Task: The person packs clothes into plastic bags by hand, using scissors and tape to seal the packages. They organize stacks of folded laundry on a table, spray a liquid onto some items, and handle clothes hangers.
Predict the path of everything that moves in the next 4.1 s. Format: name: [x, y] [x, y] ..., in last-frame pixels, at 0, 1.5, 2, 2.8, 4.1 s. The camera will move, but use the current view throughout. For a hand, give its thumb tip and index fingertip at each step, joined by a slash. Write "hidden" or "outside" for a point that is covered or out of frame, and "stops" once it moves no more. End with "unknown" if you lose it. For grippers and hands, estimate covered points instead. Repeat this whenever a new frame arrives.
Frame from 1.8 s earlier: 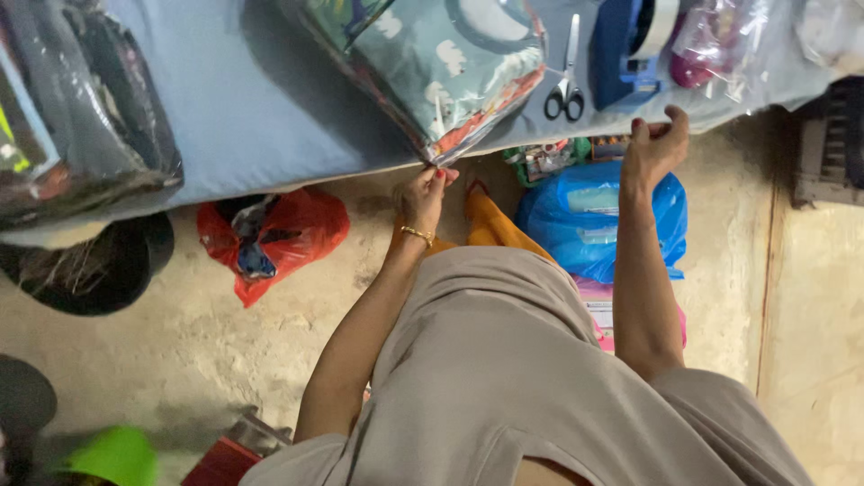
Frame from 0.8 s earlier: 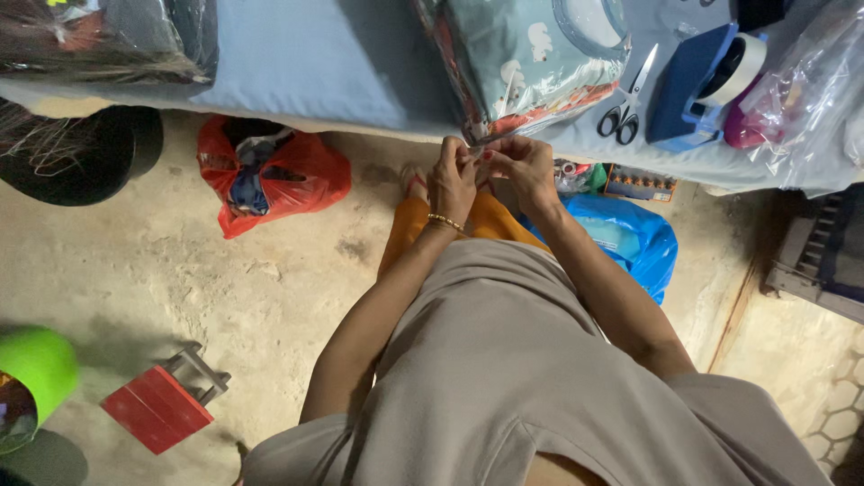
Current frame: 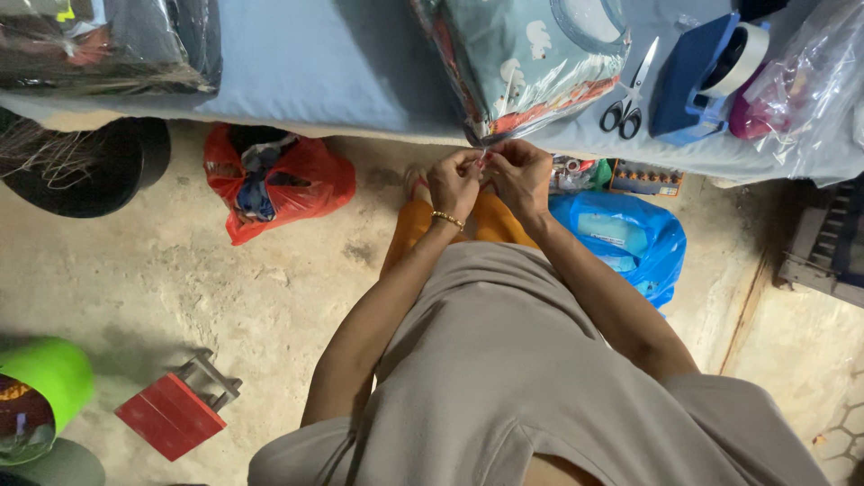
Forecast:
plastic-wrapped pack of animal-print shirts: [527, 57] [523, 56] [524, 59] [518, 45] [491, 45]
left hand: [477, 163]/[480, 157] [475, 157]/[479, 162] [489, 159]/[490, 166] [489, 166]/[502, 166] [419, 151]/[416, 157]
right hand: [490, 153]/[490, 156] [486, 164]/[486, 173] [493, 174]/[487, 180] [491, 186]/[491, 185] [603, 131]/[600, 135]

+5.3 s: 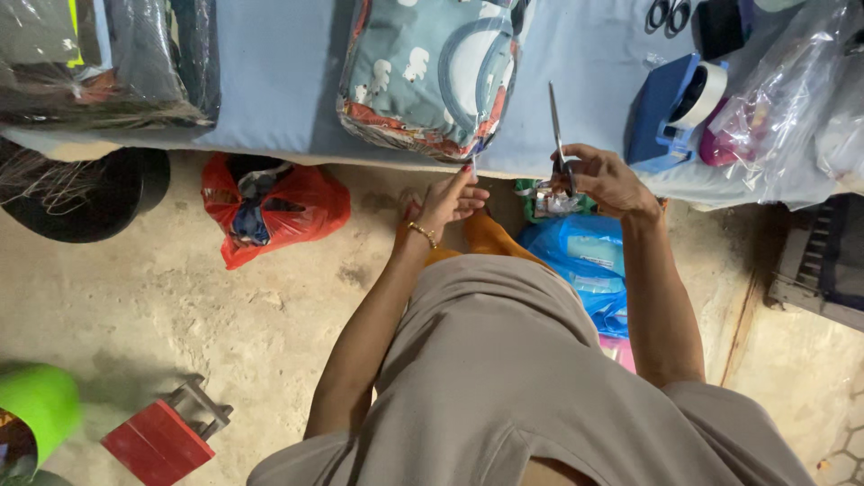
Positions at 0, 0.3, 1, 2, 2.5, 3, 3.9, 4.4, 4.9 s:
plastic-wrapped pack of animal-print shirts: [432, 57] [430, 57] [425, 59] [433, 56] [440, 49] [461, 35] [482, 19] [497, 22] [496, 14]
black-handled scissors: [559, 146] [531, 197] [482, 175] [489, 175] [492, 170] [451, 172] [439, 160] [412, 159] [391, 144]
left hand: [462, 173]/[472, 182] [467, 173]/[468, 177] [464, 173]/[463, 180] [469, 171]/[471, 178] [462, 167]/[464, 173] [378, 115]/[379, 115] [392, 116]/[393, 121] [373, 129]/[377, 135] [373, 131]/[376, 136]
right hand: [565, 180]/[554, 158] [552, 224]/[532, 203] [502, 200]/[484, 189] [502, 195]/[495, 182] [502, 191]/[495, 179] [476, 189]/[459, 190] [458, 181]/[448, 182] [422, 170]/[422, 171] [398, 162]/[401, 153]

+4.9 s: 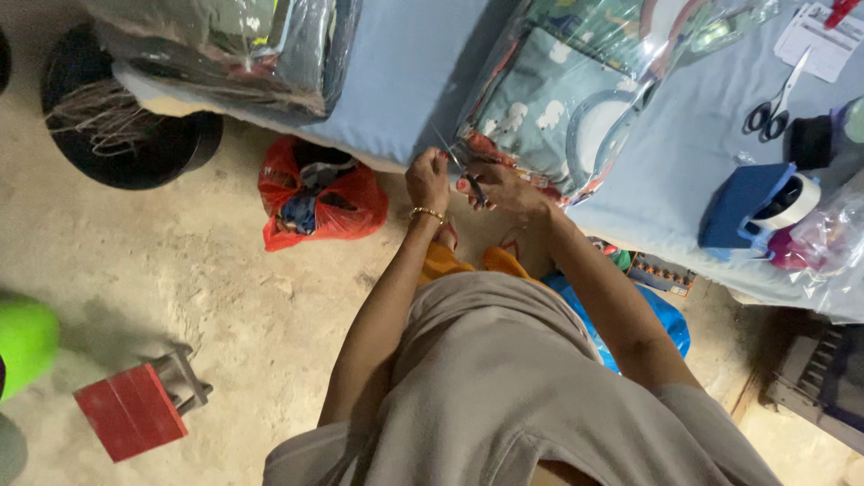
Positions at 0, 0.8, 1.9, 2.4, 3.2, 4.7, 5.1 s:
plastic-wrapped pack of animal-print shirts: [581, 78] [594, 92] [594, 92] [594, 92] [555, 69] [598, 105] [585, 105]
black-handled scissors: [462, 169] [470, 184] [755, 242] hidden hidden [711, 247] [711, 247]
left hand: [440, 153]/[441, 159] [444, 159]/[444, 165] [750, 203]/[739, 201] [779, 199]/[778, 192] [579, 138]/[575, 161] [616, 195]/[655, 162] [582, 229]/[629, 199]
right hand: [465, 186]/[464, 179] [471, 191]/[468, 185] [699, 243]/[719, 265] [671, 241]/[674, 246] [647, 11]/[677, 13] [576, 259]/[623, 241] [594, 286]/[601, 284]

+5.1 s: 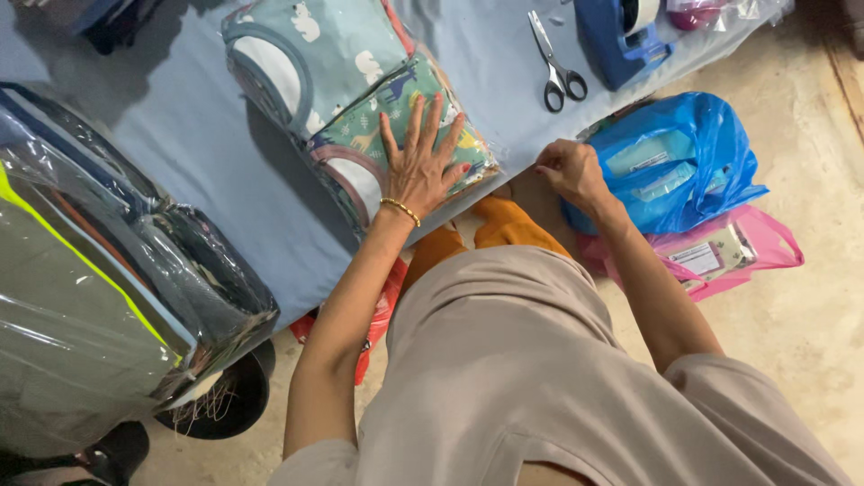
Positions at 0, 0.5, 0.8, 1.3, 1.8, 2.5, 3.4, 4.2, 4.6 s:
plastic-wrapped pack of animal-print shirts: [358, 105] [350, 105] [359, 106] [371, 102] [370, 98] [366, 97] [339, 99] stops
left hand: [467, 165]/[462, 113] [480, 170]/[467, 110] [484, 177]/[477, 115] [432, 195]/[462, 157] [413, 240]/[363, 207] [513, 146]/[514, 118] [598, 81]/[590, 58] [594, 79]/[587, 62] [549, 95]/[549, 68]
right hand: [537, 168]/[540, 161] [548, 143]/[547, 140] [499, 164]/[487, 131] [539, 122]/[530, 123] [526, 147]/[513, 141] [524, 158]/[520, 142] [606, 37]/outside [621, 72]/[626, 45] [620, 67]/[624, 49]

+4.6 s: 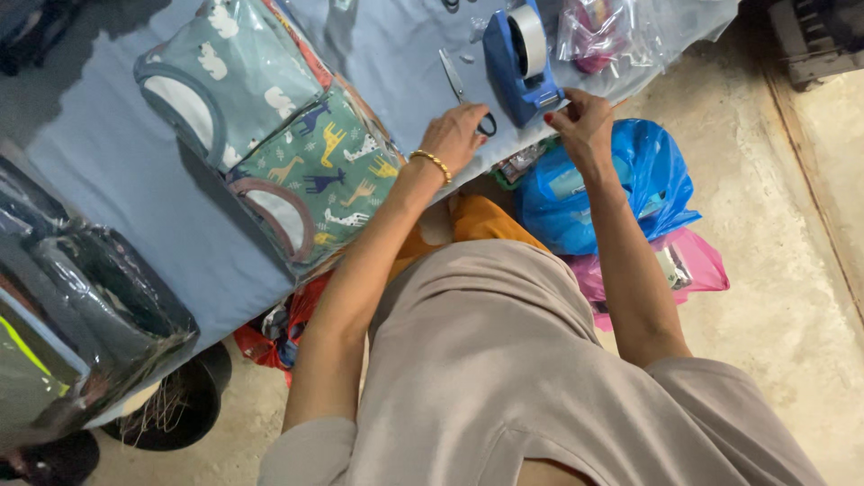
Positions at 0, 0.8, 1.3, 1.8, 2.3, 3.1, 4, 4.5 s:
plastic-wrapped pack of animal-print shirts: [273, 132] [283, 136] [294, 131] [292, 136] [290, 130] [296, 127] [292, 132] [286, 141]
left hand: [483, 136]/[483, 110] [446, 173]/[453, 162] [446, 212]/[446, 175] [453, 187]/[452, 186] [453, 179]/[453, 189] [452, 181]/[456, 188] [455, 180]/[457, 187] [486, 146]/[485, 123]
right hand: [550, 114]/[553, 97] [505, 180]/[510, 140] [471, 199]/[462, 179] [465, 203]/[468, 198] [493, 186]/[485, 166] [461, 202]/[469, 172] [470, 194]/[466, 185] [472, 205]/[461, 194]

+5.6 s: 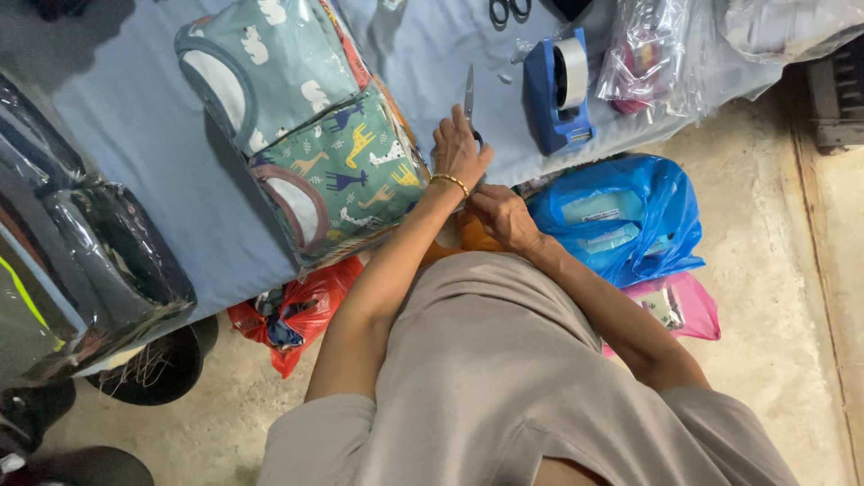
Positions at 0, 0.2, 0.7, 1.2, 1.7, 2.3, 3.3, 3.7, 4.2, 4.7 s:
plastic-wrapped pack of animal-print shirts: [304, 128] [304, 133] [301, 138] [313, 140] [316, 139] [317, 134] [336, 118] stops
black-handled scissors: [470, 111] [461, 109] [464, 123] [434, 180] [440, 192] [436, 189] [500, 125] stops
left hand: [484, 146]/[456, 107] [465, 124]/[433, 108] [461, 140]/[451, 131] [443, 193]/[434, 180] [438, 211]/[439, 197] [437, 210]/[440, 183] [504, 147]/[482, 133] [603, 171]/[598, 134] [603, 155]/[597, 138] [604, 154]/[598, 139]
right hand: [473, 209]/[471, 204] [474, 210]/[473, 207] [471, 210]/[467, 198] [479, 195]/[474, 198] [449, 183]/[447, 182] [437, 182]/[434, 151] [647, 117]/[655, 105] [634, 121]/[646, 96] [629, 111]/[655, 81] [627, 151]/[639, 135]

